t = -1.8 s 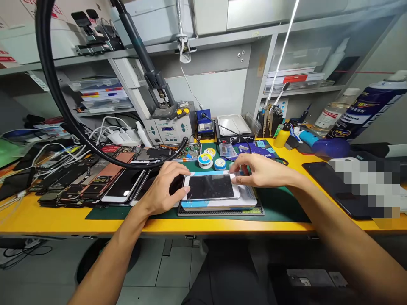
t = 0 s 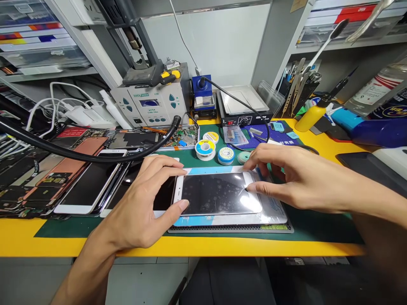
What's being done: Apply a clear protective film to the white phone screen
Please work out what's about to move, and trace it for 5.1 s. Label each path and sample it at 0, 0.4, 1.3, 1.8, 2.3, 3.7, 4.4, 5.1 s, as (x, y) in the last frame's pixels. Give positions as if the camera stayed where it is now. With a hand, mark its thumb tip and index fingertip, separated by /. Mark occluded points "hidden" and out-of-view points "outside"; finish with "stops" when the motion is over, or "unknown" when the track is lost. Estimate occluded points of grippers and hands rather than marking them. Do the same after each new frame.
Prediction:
clear screen protector film: (216, 193) (217, 193) (217, 193) (216, 192) (216, 190) (215, 142) hidden (176, 126)
white square dust-removal sticker: hidden hidden hidden hidden hidden (308, 148) (308, 148) (269, 147)
right hand: (252, 184)/(247, 174) (252, 184)/(247, 174) (252, 185)/(249, 174) (253, 185)/(251, 173) (251, 177)/(255, 178) (306, 197)/(308, 210) outside/(394, 90) (274, 154)/(278, 146)

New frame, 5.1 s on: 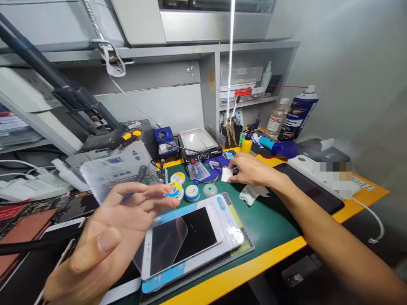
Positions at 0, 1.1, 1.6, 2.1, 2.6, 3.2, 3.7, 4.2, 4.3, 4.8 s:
clear screen protector film: (130, 199) (143, 220) (146, 222) (150, 219) (151, 218) (151, 218) (151, 214) (155, 214) stops
white square dust-removal sticker: (226, 175) (181, 173) (180, 178) (182, 178) (182, 175) (189, 176) (178, 193) (178, 192) (177, 196) (181, 196)
left hand: (117, 230)/(147, 189) (104, 236)/(155, 190) (110, 236)/(159, 191) (111, 233)/(161, 192) (115, 229)/(162, 192) (117, 225)/(164, 200) (121, 216)/(156, 211) (128, 219)/(156, 215) stops
right hand: (230, 180)/(232, 172) (178, 177)/(188, 171) (177, 184)/(186, 175) (178, 182)/(186, 175) (181, 175)/(185, 172) (181, 172)/(189, 172) (168, 191)/(174, 189) (171, 194)/(175, 188) (170, 197)/(172, 189) (173, 201)/(173, 189)

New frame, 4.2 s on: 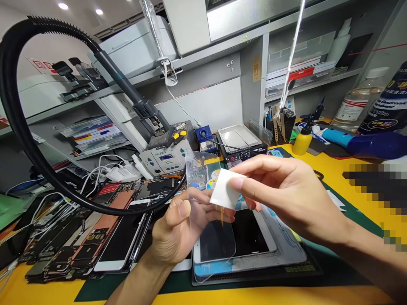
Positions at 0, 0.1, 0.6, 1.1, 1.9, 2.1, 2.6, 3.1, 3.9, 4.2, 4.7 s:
white square dust-removal sticker: (226, 189) (225, 192) (229, 193) (234, 187) (268, 155) (249, 151) (229, 173) (231, 173) (241, 151) (238, 159) (227, 171)
left hand: (189, 206)/(211, 208) (190, 206)/(211, 207) (189, 207)/(210, 206) (190, 206)/(210, 204) (178, 208)/(213, 195) (178, 209)/(217, 194) (181, 208)/(219, 192) (181, 207)/(220, 192) (175, 205)/(218, 194) (184, 207)/(213, 189) (196, 211)/(216, 190)
right hand: (226, 189)/(229, 184) (225, 193)/(226, 185) (227, 197)/(229, 185) (232, 190)/(234, 182) (268, 151)/(270, 156) (255, 153)/(264, 157) (239, 183)/(250, 181) (237, 182)/(253, 178) (253, 153)/(254, 152) (246, 163)/(254, 152) (234, 182)/(247, 170)

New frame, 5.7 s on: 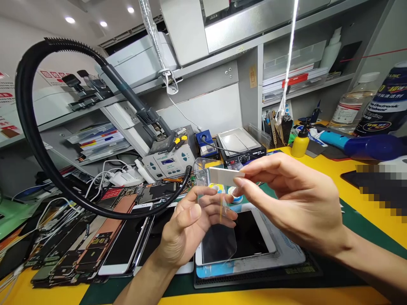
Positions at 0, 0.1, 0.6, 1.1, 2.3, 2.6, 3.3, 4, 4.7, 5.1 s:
clear screen protector film: (215, 209) (215, 209) (215, 209) (215, 210) (211, 211) (207, 204) (207, 206) (211, 210) (219, 210) (219, 211)
white square dust-removal sticker: (225, 177) (226, 176) (227, 178) (222, 182) (294, 152) (286, 175) stops
crumpled white cleaning wipe: (312, 207) (312, 207) (312, 207) (312, 207) (312, 207) (312, 207) (322, 182) (222, 180) stops
left hand: (199, 210)/(216, 192) (198, 210)/(216, 193) (198, 209)/(216, 194) (200, 209)/(217, 194) (195, 196)/(213, 188) (193, 193)/(210, 185) (188, 199)/(210, 188) (195, 199)/(214, 185) (208, 202)/(216, 185) (208, 203)/(218, 185)
right hand: (239, 183)/(244, 177) (239, 183)/(245, 177) (239, 182)/(246, 178) (240, 186)/(244, 182) (294, 146)/(285, 147) (297, 155)/(291, 157) (320, 176)/(333, 181) (219, 180)/(222, 177) (222, 188)/(223, 189) (223, 188)/(224, 188)

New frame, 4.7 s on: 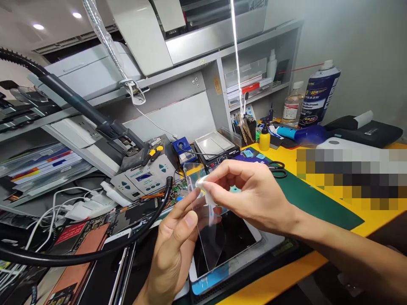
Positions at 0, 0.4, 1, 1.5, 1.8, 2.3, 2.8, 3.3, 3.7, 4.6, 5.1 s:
crumpled white cleaning wipe: (205, 188) (205, 187) (202, 189) (210, 185) (200, 195) (200, 197) (206, 180) (202, 185) (198, 190) (197, 188) (214, 174)
left hand: (192, 210)/(198, 190) (193, 211)/(200, 190) (192, 212)/(201, 190) (189, 212)/(201, 191) (191, 212)/(205, 195) (186, 214)/(205, 194) (184, 215)/(202, 193) (188, 211)/(207, 195) (189, 212)/(206, 194) (191, 211)/(206, 194) (187, 211)/(204, 193)
right hand: (203, 193)/(205, 193) (205, 192)/(206, 192) (208, 192)/(209, 194) (213, 184)/(214, 187) (203, 199)/(200, 198) (202, 199)/(202, 200) (213, 180)/(214, 182) (207, 197)/(196, 190) (204, 195)/(203, 196) (203, 194)/(206, 195) (220, 173)/(218, 173)

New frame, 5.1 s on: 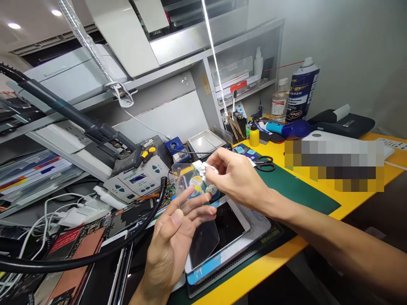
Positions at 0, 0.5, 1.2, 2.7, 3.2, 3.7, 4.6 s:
crumpled white cleaning wipe: (203, 172) (197, 182) (186, 183) (201, 168) (188, 185) (193, 176) (194, 167)
left hand: (177, 208)/(194, 190) (175, 209)/(193, 189) (179, 208)/(195, 190) (169, 206)/(190, 191) (174, 203)/(191, 192) (173, 202)/(191, 191) (169, 204)/(194, 191)
right hand: (210, 170)/(208, 170) (200, 192)/(194, 185) (198, 185)/(190, 184) (210, 168)/(200, 167) (199, 186)/(193, 189) (203, 178)/(193, 178) (204, 170)/(194, 169)

